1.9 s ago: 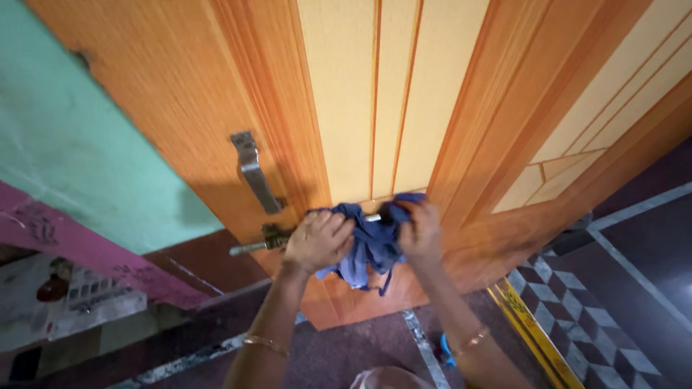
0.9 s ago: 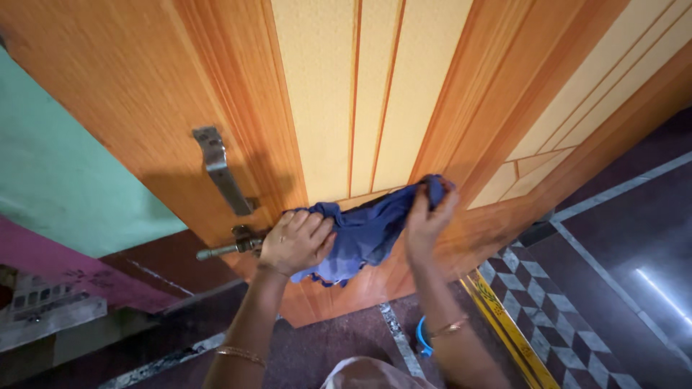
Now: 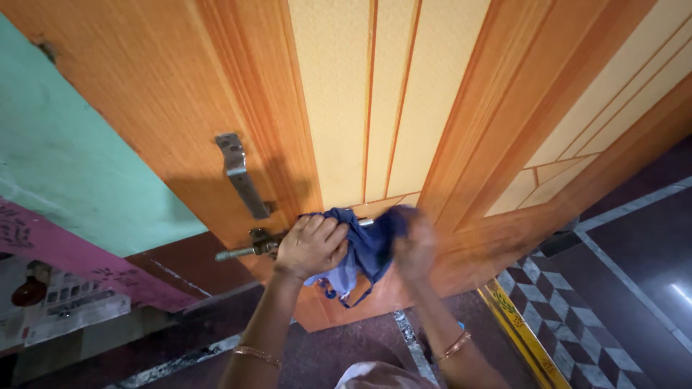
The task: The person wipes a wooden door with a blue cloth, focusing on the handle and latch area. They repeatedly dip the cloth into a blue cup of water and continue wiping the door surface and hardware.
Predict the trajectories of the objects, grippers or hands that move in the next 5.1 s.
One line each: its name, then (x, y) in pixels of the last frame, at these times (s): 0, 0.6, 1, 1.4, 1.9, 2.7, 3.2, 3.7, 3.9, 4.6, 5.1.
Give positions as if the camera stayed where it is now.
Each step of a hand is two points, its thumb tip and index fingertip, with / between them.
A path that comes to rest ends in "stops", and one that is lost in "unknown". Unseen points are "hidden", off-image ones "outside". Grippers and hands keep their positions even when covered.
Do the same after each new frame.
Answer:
blue cloth: (365, 249) (371, 246) (369, 238) (362, 254) (361, 253) (379, 240) (387, 230) (384, 258) (385, 244) (387, 254) (413, 256)
left hand: (346, 240)/(344, 226) (344, 245)/(343, 229) (343, 243)/(342, 227) (344, 246)/(342, 230) (342, 241)/(341, 226) (346, 241)/(342, 227) (346, 236)/(347, 228) (384, 248)/(391, 242) (374, 252)/(381, 246) (375, 264)/(372, 260) (370, 268)/(387, 249)
right hand: (400, 233)/(399, 212) (418, 217)/(422, 211) (403, 191)/(409, 182) (407, 233)/(407, 214) (404, 228)/(405, 214) (432, 221)/(442, 202) (430, 192)/(443, 176) (407, 250)/(429, 237) (401, 241)/(420, 224) (394, 247)/(418, 226) (480, 230)/(499, 225)

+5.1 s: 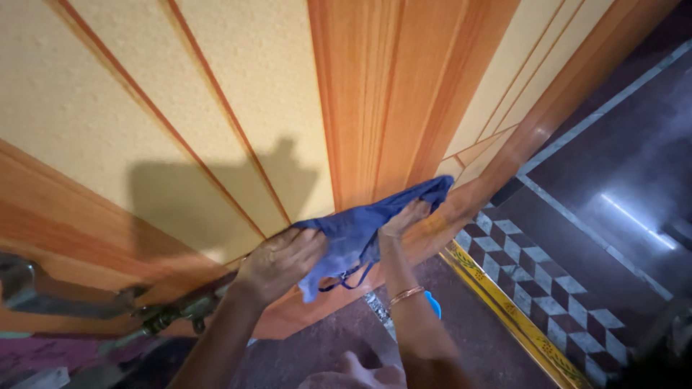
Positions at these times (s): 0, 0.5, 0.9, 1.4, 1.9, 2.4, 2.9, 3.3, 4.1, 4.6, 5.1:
blue cloth: (355, 232) (355, 245) (283, 302) (231, 346) (287, 352) outside outside outside outside outside (264, 364)
metal sliding bolt latch with hasp: (195, 309) (195, 309) (195, 309) (195, 309) (195, 309) outside outside outside outside outside outside
left hand: (308, 258)/(323, 235) (321, 265)/(321, 256) (240, 326)/(237, 315) (181, 359)/(160, 346) (249, 372)/(242, 356) (234, 372)/(256, 350) (167, 384)/(210, 340) (172, 384)/(217, 352) outside/(214, 388) outside/(196, 381) outside
right hand: (418, 192)/(434, 184) (385, 216)/(396, 202) (300, 266)/(312, 251) (231, 338)/(248, 302) (301, 363)/(307, 336) outside/(266, 352) outside outside/(218, 364) (230, 380)/(227, 371) (256, 373)/(241, 354) (261, 333)/(266, 305)

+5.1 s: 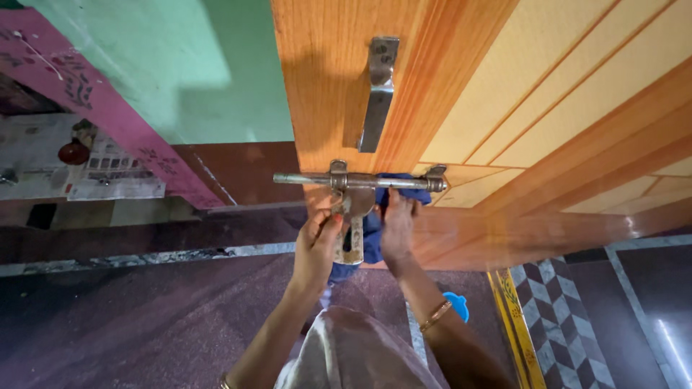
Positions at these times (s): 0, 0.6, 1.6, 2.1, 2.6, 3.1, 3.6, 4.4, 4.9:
blue cloth: (373, 232) (376, 225) (403, 236) (425, 236) (454, 187) (435, 191) (387, 221) (363, 239) (375, 221)
metal sliding bolt latch with hasp: (357, 190) (365, 178) (376, 184) (333, 192) stops
left hand: (337, 218)/(346, 219) (340, 216)/(347, 220) (340, 220)/(336, 216) (373, 268)/(364, 245) (400, 212)/(389, 196) (414, 212)/(402, 200) (354, 206)/(344, 207) (374, 206)/(380, 191) (413, 168)/(407, 154)
right hand: (377, 207)/(393, 185) (383, 223)/(382, 196) (431, 228)/(452, 208) (477, 209)/(489, 197) (494, 136)/(515, 123) (440, 160)/(434, 144) (422, 195)/(427, 188) (396, 181)/(401, 181) (405, 186)/(414, 166)

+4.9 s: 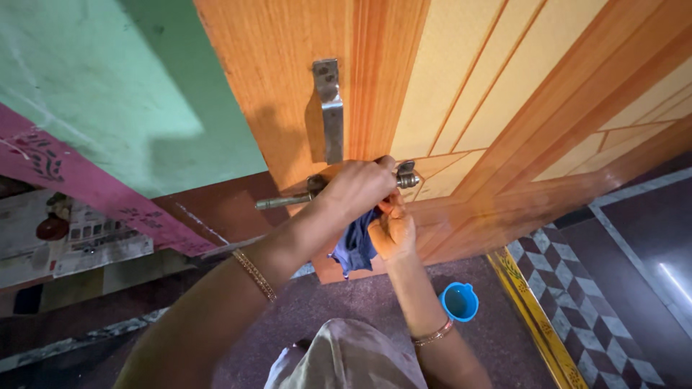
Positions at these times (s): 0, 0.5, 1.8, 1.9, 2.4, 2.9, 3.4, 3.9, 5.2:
blue cloth: (357, 240) (350, 238) (353, 235) (352, 238) (343, 242) (337, 247) (358, 250) (333, 265) (357, 247)
left hand: (386, 184)/(379, 172) (385, 186)/(383, 175) (355, 182)/(362, 177) (359, 183)/(365, 180) (373, 187)/(369, 189) (367, 185)/(364, 183) (371, 181)/(379, 174) (365, 191)/(368, 182) (364, 168)/(360, 163)
right hand: (382, 203)/(388, 184) (375, 203)/(387, 173) (379, 195)/(384, 189) (378, 195)/(385, 189) (381, 195)/(384, 189) (359, 201)/(376, 190) (382, 200)/(389, 201) (355, 211)/(368, 197) (350, 193)/(355, 194)

